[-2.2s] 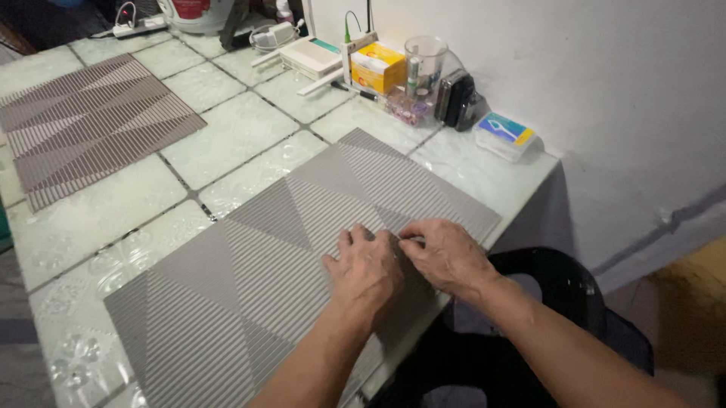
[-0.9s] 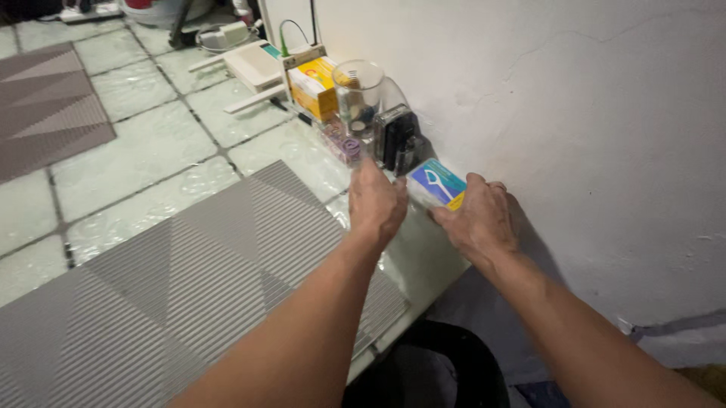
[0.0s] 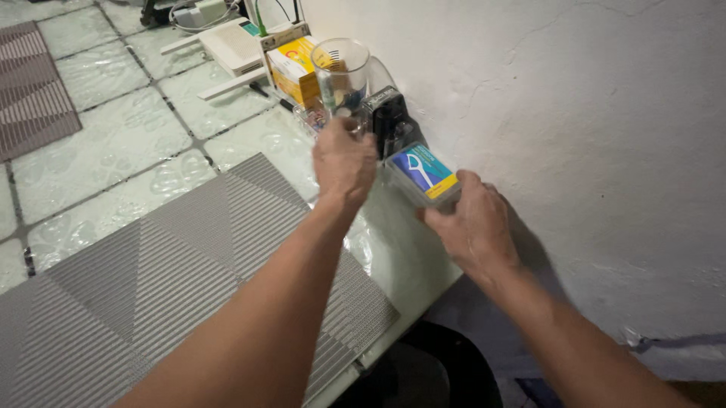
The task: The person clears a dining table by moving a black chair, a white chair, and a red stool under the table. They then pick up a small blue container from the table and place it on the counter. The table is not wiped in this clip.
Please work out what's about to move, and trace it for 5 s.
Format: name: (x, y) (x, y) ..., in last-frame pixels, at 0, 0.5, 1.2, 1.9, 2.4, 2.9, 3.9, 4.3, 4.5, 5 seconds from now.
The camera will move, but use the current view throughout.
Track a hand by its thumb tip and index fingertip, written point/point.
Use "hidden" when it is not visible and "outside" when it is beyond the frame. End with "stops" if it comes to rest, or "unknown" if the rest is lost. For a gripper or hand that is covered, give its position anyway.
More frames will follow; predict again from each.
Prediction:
clear floss pick box with blue label: (423, 176) (398, 158) hidden hidden (409, 164) (422, 173) (433, 177) stops
left hand: (370, 134)/(355, 127) (353, 96)/(305, 66) (351, 85)/(307, 67) (365, 117)/(361, 100) (366, 131)/(354, 104) (407, 183)/(393, 161) (319, 198)/(315, 183) (204, 257)/(208, 233) (187, 268)/(189, 249) (204, 165)/(219, 160)
right hand: (421, 211)/(460, 175) (382, 152)/(408, 116) (375, 149)/(395, 131) (380, 134)/(393, 130) (389, 150)/(408, 126) (420, 193)/(438, 162) (334, 238)/(324, 203) (233, 262)/(233, 240) (200, 265)/(204, 243) (226, 159)/(237, 151)

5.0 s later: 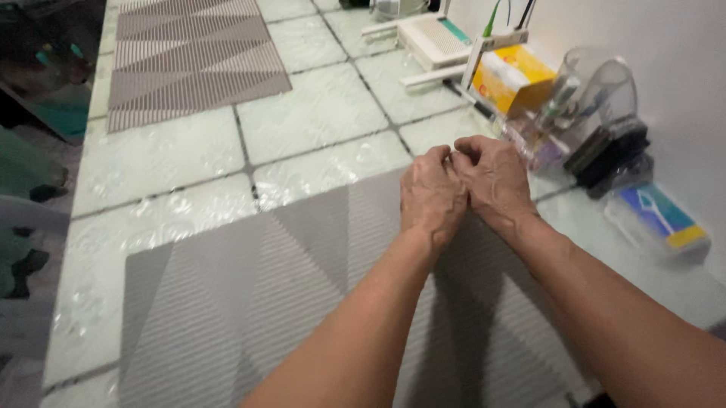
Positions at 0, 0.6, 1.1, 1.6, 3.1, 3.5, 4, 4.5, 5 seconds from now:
black and silver pen: (471, 100) (471, 100) (456, 91) (444, 97) (608, 58) (621, 24) (627, 44) (641, 48) (641, 48)
left hand: (449, 156)/(450, 154) (457, 118)/(451, 114) (443, 123)/(436, 117) (440, 129)/(433, 116) outside/(618, 15) (617, 37)/(605, 29) (597, 61)/(581, 49) (556, 106)/(538, 98) (401, 169)/(386, 153)
right hand: (455, 154)/(457, 147) (463, 113)/(472, 101) (446, 123)/(455, 111) (452, 124)/(458, 125) (635, 20)/(618, 26) (607, 49)/(600, 47) (610, 69)/(612, 59) (599, 95)/(598, 90) (411, 195)/(407, 195)

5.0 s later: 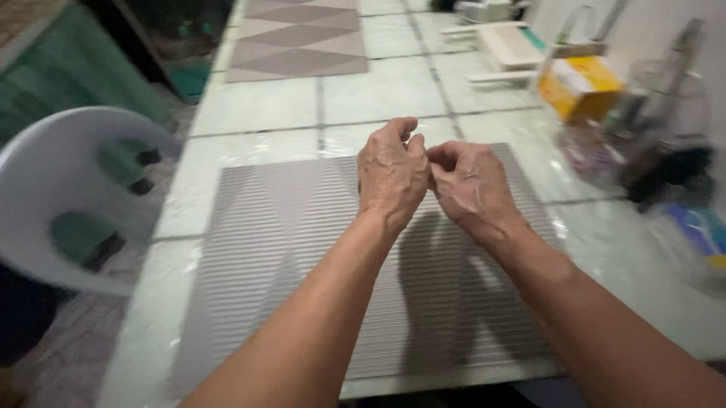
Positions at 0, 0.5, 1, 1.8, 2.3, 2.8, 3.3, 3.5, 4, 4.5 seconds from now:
left hand: (418, 134)/(410, 122) (149, 147)/(162, 137) outside outside outside outside outside outside outside outside
right hand: (423, 160)/(422, 162) (143, 168)/(166, 184) outside outside outside outside outside outside outside outside

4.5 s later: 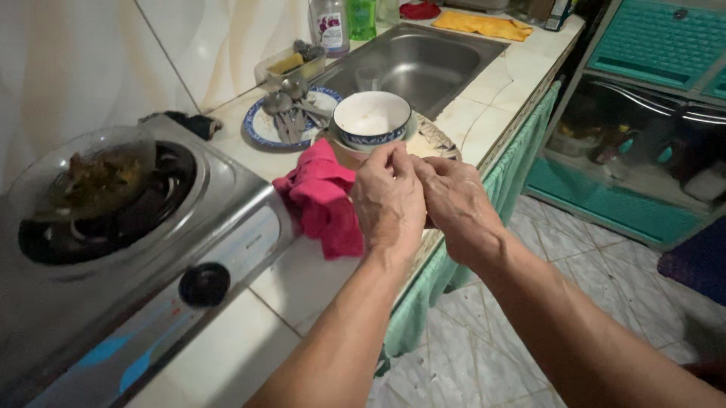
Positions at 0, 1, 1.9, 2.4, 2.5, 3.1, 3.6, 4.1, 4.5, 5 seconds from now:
left hand: (402, 144)/(404, 149) (446, 114)/(442, 116) (451, 93)/(452, 91) (473, 72)/(471, 75) (485, 66)/(483, 70) (555, 39)/(545, 45) (568, 19)/(561, 26) (560, 22)/(555, 25) (562, 33)/(545, 29) (552, 41)/(523, 31)
right hand: (412, 156)/(401, 170) (471, 102)/(444, 130) (464, 81)/(448, 110) (484, 66)/(466, 93) (496, 60)/(477, 89) (571, 30)/(546, 60) (579, 12)/(558, 38) (572, 13)/(554, 37) (579, 12)/(565, 34) (562, 18)/(559, 36)

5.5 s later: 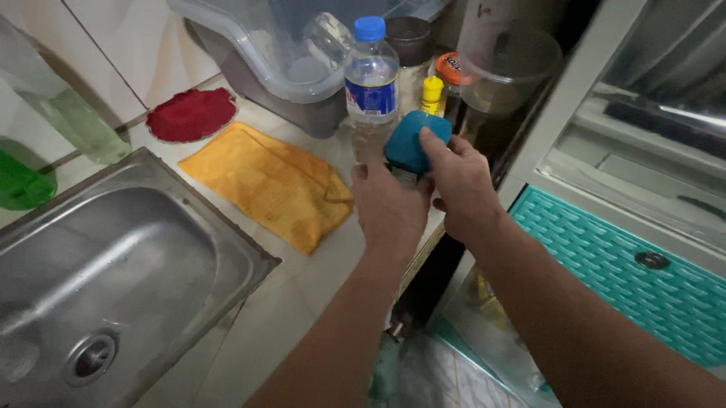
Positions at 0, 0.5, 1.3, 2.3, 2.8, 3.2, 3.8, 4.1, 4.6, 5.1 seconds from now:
dark container with blue lid: (415, 147) (416, 150) (436, 199) outside outside outside hidden hidden hidden hidden
left hand: (432, 176)/(380, 146) (432, 174)/(399, 155) (467, 224)/(421, 176) outside outside outside unknown
right hand: (426, 132)/(429, 141) (426, 141)/(421, 147) (461, 186)/(455, 182) outside outside outside unknown

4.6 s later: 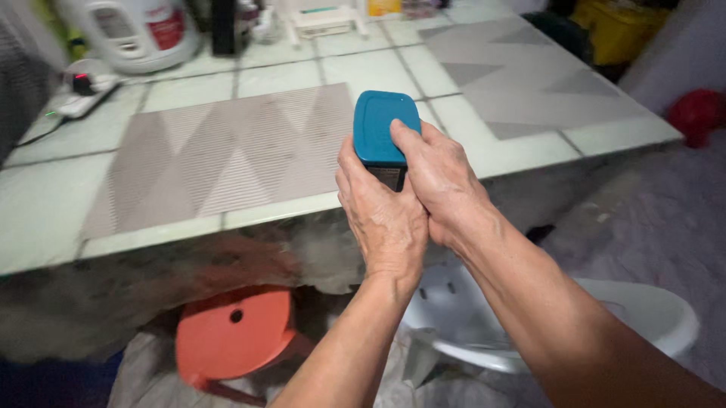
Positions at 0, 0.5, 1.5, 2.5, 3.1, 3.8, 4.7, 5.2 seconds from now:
dark container with blue lid: (386, 138) (494, 120) (719, 74) (663, 20) (639, 1) outside outside outside
left hand: (423, 157)/(356, 131) (526, 147)/(465, 114) outside/(692, 64) (695, 27)/(642, 14) (666, 5)/outside outside outside outside
right hand: (397, 124)/(384, 129) (512, 114)/(492, 117) outside/(702, 69) (678, 8)/(649, 22) outside/(621, 5) outside outside outside

